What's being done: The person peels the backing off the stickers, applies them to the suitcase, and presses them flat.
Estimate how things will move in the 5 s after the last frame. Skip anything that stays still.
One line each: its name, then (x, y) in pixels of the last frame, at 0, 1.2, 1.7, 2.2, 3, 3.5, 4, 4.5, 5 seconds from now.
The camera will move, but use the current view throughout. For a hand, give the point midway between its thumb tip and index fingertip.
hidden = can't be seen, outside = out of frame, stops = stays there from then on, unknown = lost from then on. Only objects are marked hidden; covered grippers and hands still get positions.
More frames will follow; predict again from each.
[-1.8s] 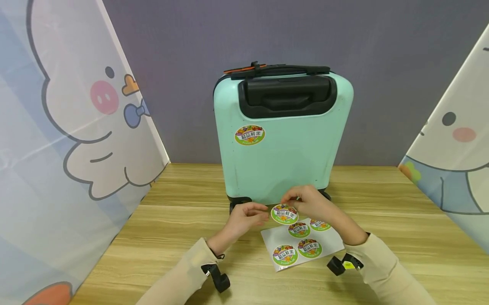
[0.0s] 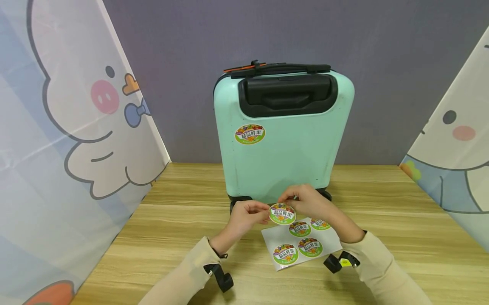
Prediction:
oval fruit sticker: (282, 213) (281, 200) (281, 195) (280, 190) (280, 178) (279, 173) (280, 165) (281, 157) (281, 150)
left hand: (270, 215) (267, 202) (268, 197) (267, 191) (266, 181) (266, 176) (267, 170) (267, 163) (269, 159)
right hand: (283, 207) (280, 193) (281, 187) (280, 181) (280, 170) (282, 162) (285, 154) (289, 147) (292, 144)

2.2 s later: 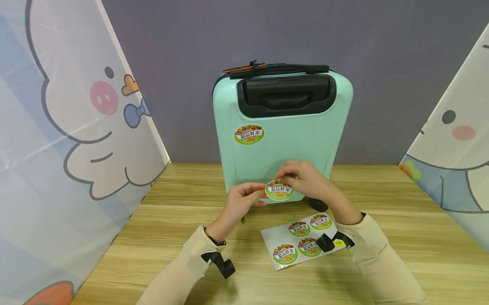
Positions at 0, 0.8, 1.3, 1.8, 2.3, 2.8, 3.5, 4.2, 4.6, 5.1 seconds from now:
oval fruit sticker: (279, 190) (279, 178) (278, 173) (279, 165) (280, 157) (280, 150) (280, 143) (282, 137) stops
left hand: (266, 191) (265, 181) (266, 176) (267, 170) (267, 164) (268, 159) (266, 151) (269, 148) stops
right hand: (279, 181) (279, 170) (281, 162) (284, 154) (288, 147) (290, 144) (291, 140) stops

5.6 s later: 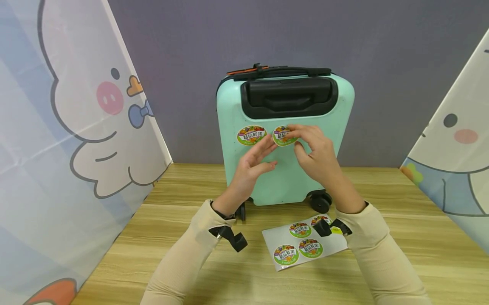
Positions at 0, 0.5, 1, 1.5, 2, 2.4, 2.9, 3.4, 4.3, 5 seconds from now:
right hand: (295, 139) (297, 140) (302, 132) (293, 136) (291, 138) (291, 138) (291, 138) (298, 136) (295, 140) (299, 133)

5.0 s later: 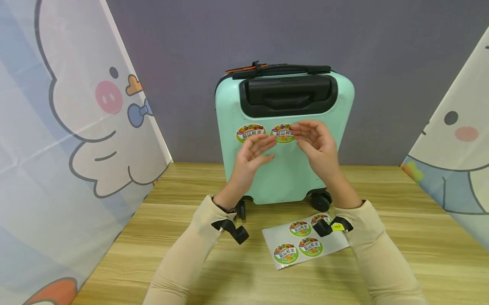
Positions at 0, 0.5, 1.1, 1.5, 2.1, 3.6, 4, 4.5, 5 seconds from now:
left hand: (269, 145) (266, 150) (266, 161) (269, 173) (279, 196) (286, 227) stops
right hand: (299, 131) (288, 140) (289, 153) (289, 164) (292, 184) (300, 223) (302, 229) stops

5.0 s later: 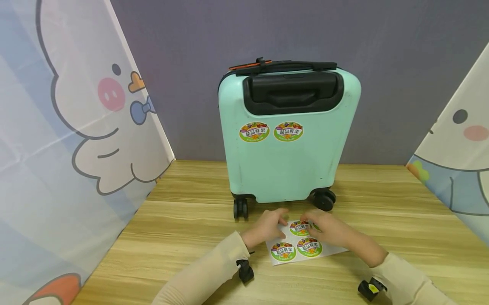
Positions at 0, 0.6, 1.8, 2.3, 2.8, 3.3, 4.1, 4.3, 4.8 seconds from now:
left hand: (289, 229) (289, 229) (285, 219) stops
right hand: (306, 231) (305, 231) (298, 229) stops

